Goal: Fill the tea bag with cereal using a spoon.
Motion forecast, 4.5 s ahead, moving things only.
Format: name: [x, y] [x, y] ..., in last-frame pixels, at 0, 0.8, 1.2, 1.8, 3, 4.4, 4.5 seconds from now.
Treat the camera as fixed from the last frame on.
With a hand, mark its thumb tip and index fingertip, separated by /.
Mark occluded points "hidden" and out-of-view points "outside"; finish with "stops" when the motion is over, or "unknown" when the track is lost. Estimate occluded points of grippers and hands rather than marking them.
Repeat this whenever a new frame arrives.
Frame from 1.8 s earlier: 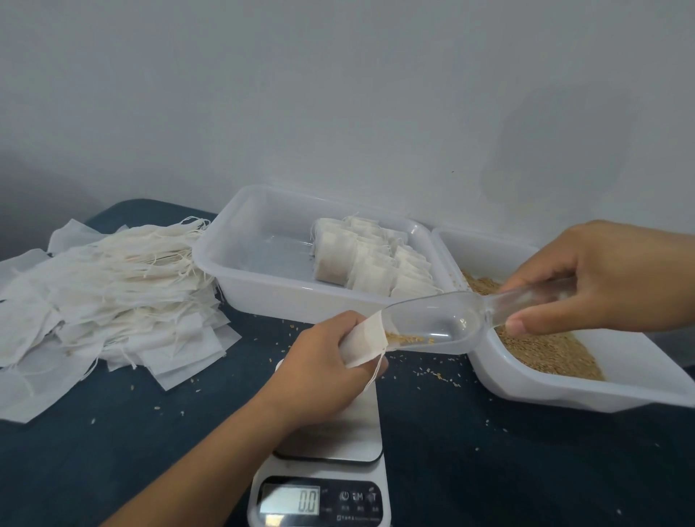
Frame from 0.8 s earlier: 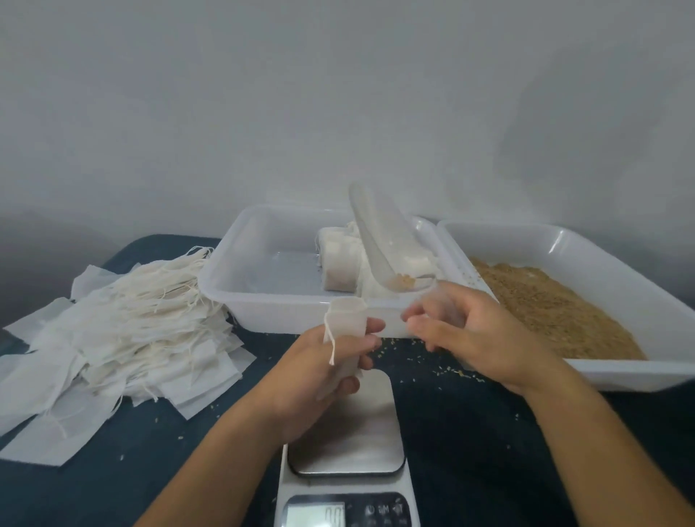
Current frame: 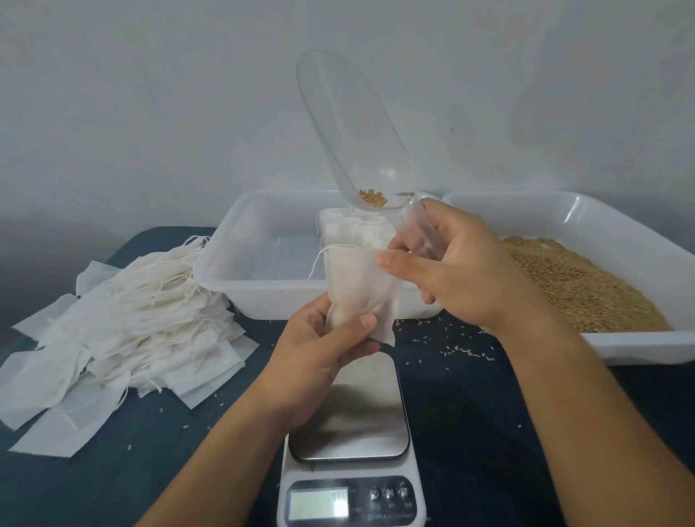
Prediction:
clear plastic scoop: [366, 152] [467, 144] [538, 164] [533, 172] [539, 172] [521, 69] [528, 73]
white drawstring tea bag: [361, 293] [457, 235] [508, 226] [505, 239] [512, 238] [449, 224] [448, 217]
left hand: [374, 314]/[382, 297] [465, 261]/[457, 259] [501, 246]/[505, 230] [497, 252]/[500, 238] [520, 250]/[505, 236] [428, 231]/[448, 233] [419, 229]/[443, 238]
right hand: [380, 255]/[413, 254] [476, 223]/[503, 218] [531, 232]/[540, 222] [533, 237]/[553, 237] [539, 236]/[561, 237] [481, 184]/[522, 179] [482, 176]/[527, 173]

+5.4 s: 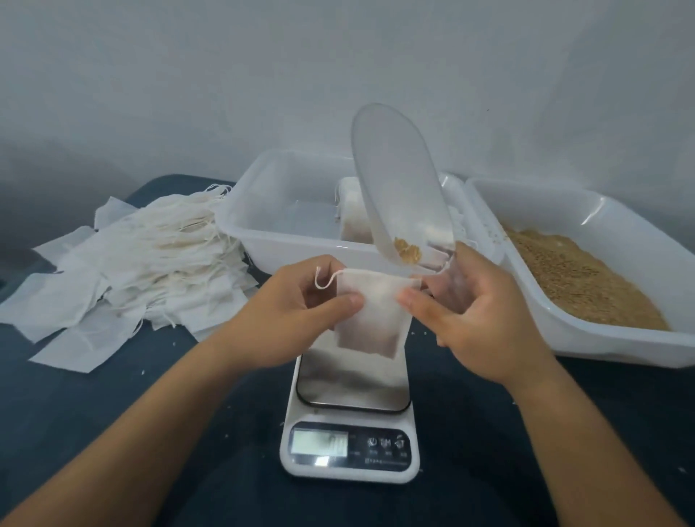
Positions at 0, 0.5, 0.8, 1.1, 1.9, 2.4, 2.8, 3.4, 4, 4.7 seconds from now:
clear plastic scoop: [407, 206] [430, 181] [439, 123] [392, 184] [449, 256] [434, 247] [418, 229] [397, 208] [404, 219] [383, 250]
white drawstring tea bag: [372, 312] [391, 310] [377, 280] [367, 293] [334, 286] [348, 288] [347, 289] [346, 286] [368, 326] [358, 347]
left hand: [362, 301]/[350, 301] [378, 340]/[379, 287] [388, 331]/[389, 307] [374, 311]/[372, 288] [338, 298]/[316, 310] [344, 307]/[339, 310] [348, 307]/[323, 315] [358, 305]/[354, 299] [356, 305]/[355, 308] [332, 304]/[333, 288]
right hand: [404, 293]/[428, 278] [401, 282]/[441, 289] [415, 246]/[447, 248] [412, 265]/[426, 256] [513, 273]/[498, 235] [486, 241]/[465, 208] unknown

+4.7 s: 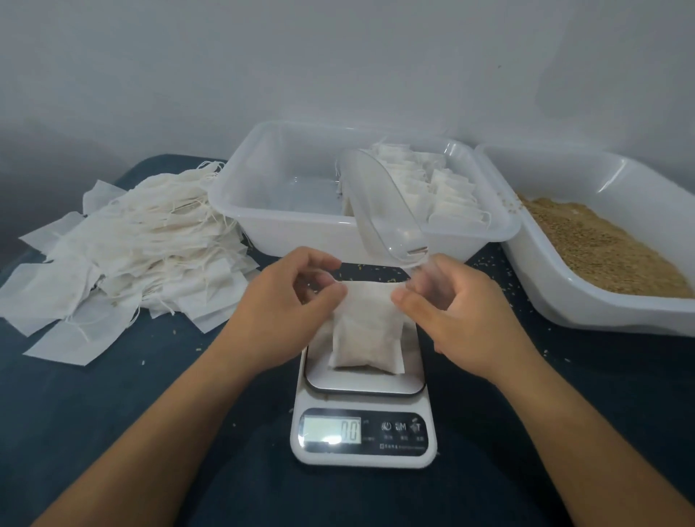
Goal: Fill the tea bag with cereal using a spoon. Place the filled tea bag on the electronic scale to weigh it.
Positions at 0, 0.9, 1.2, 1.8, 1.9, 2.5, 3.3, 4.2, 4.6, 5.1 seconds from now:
clear plastic scoop: [391, 223] [454, 184] [389, 230] [407, 172] [420, 153] [514, 154] [569, 235] [561, 154] [439, 238] [440, 227]
white drawstring tea bag: [367, 327] [367, 326] [367, 326] [360, 301] [358, 280] [344, 270] [338, 268] [335, 267] [328, 264] [337, 266]
left hand: [338, 283]/[337, 267] [293, 248]/[294, 241] [304, 254]/[305, 249] [354, 277]/[337, 225] [378, 311]/[360, 239] [353, 292]/[346, 291] [348, 284]/[345, 267] [346, 283]/[344, 263] [333, 278]/[337, 260] [322, 281]/[335, 269]
right hand: [394, 291]/[423, 302] [441, 248]/[458, 259] [400, 288]/[433, 298] [383, 270]/[413, 275] [388, 259]/[419, 264] [513, 159]/[521, 169] [583, 243]/[591, 252] [613, 158]/[580, 189] [520, 245]/[476, 239] [517, 197]/[493, 234]

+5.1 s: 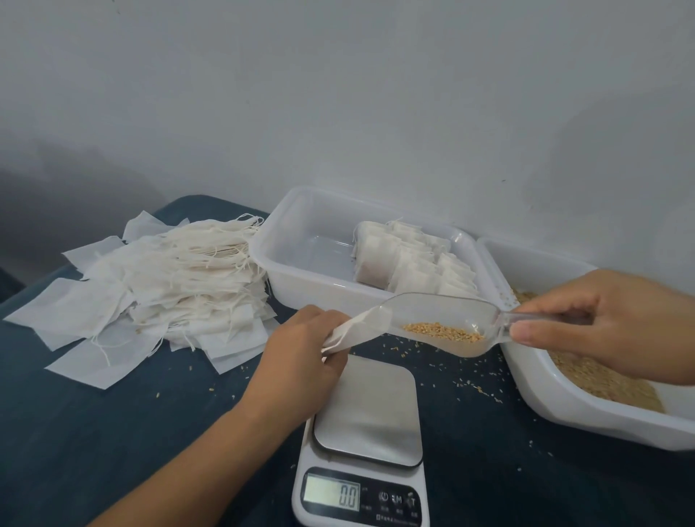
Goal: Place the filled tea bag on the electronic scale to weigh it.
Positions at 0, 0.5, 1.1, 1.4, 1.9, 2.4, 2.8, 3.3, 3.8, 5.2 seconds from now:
clear plastic scoop: [462, 324] [452, 326] [455, 328] [455, 327] [402, 266] [436, 269] [412, 285] [432, 278] [463, 267] [454, 257]
white drawstring tea bag: [355, 331] [356, 339] [352, 338] [351, 329] [370, 350] [386, 351] [383, 385] [376, 386] [376, 386] [396, 340]
left hand: [340, 344]/[354, 335] [339, 351]/[359, 335] [350, 349]/[357, 346] [354, 346]/[348, 349] [388, 374]/[389, 354] [371, 334]/[366, 346] [370, 361]/[364, 369] [333, 323]/[331, 313] [322, 315]/[320, 307] [400, 369]/[389, 311]
right hand: [528, 320]/[501, 335] [513, 309]/[475, 313] [507, 326]/[488, 318] [501, 381]/[487, 367] [389, 342]/[418, 341] [417, 343]/[451, 360] [410, 362]/[448, 378] [430, 336]/[448, 352] [452, 323]/[461, 333] [426, 336]/[439, 341]

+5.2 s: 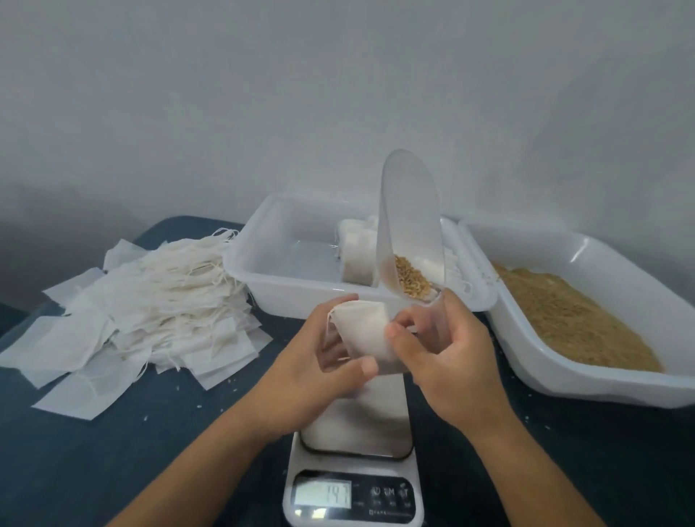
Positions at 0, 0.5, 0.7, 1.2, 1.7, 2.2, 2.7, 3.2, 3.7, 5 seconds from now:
clear plastic scoop: [413, 244] [453, 177] [439, 184] [524, 186] [540, 201] [540, 206] [546, 203] [545, 207] [543, 208] [534, 213]
white drawstring tea bag: [367, 335] [374, 293] [421, 279] [492, 247] [508, 255] [512, 253] [515, 249] [516, 250] [515, 250] [522, 251]
left hand: [373, 363]/[362, 307] [390, 321]/[372, 316] [419, 314]/[413, 308] [484, 266]/[494, 262] [509, 272]/[499, 253] [514, 270]/[501, 250] [512, 266]/[504, 250] [514, 268]/[506, 251] [515, 268]/[506, 251] [524, 270]/[512, 255]
right hand: [392, 327]/[411, 329] [444, 248]/[464, 251] [445, 254]/[466, 251] [509, 251]/[517, 243] [527, 258]/[534, 252] [527, 261]/[536, 258] [531, 260]/[541, 260] [531, 262]/[545, 262] [531, 264]/[539, 259] [523, 274]/[530, 256]

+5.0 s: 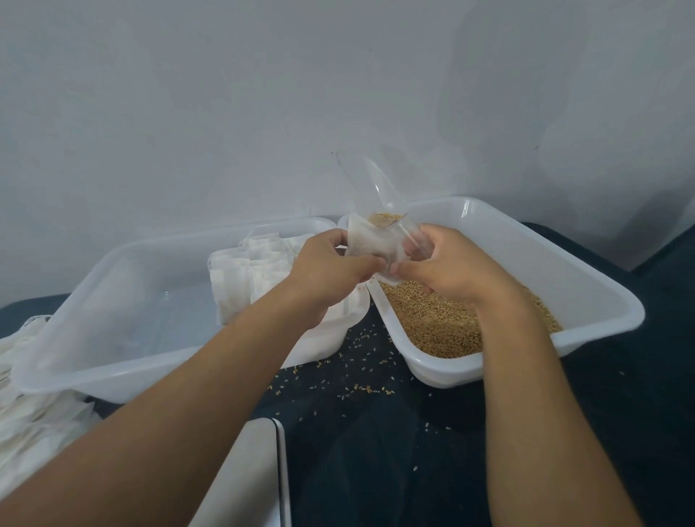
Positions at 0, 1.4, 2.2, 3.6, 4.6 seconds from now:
clear plastic scoop: [378, 200] [257, 172] [202, 312] [224, 304] [397, 253]
white drawstring tea bag: [376, 246] [324, 314] [202, 460] [200, 474] [214, 457]
left hand: [383, 266]/[370, 252] [307, 288]/[296, 315] [154, 460]/[152, 474] [125, 465]/[133, 474] [144, 414]/[143, 422]
right hand: [386, 269]/[389, 247] [316, 263]/[349, 257] [194, 444]/[251, 407] [212, 432]/[257, 415] [406, 275]/[427, 274]

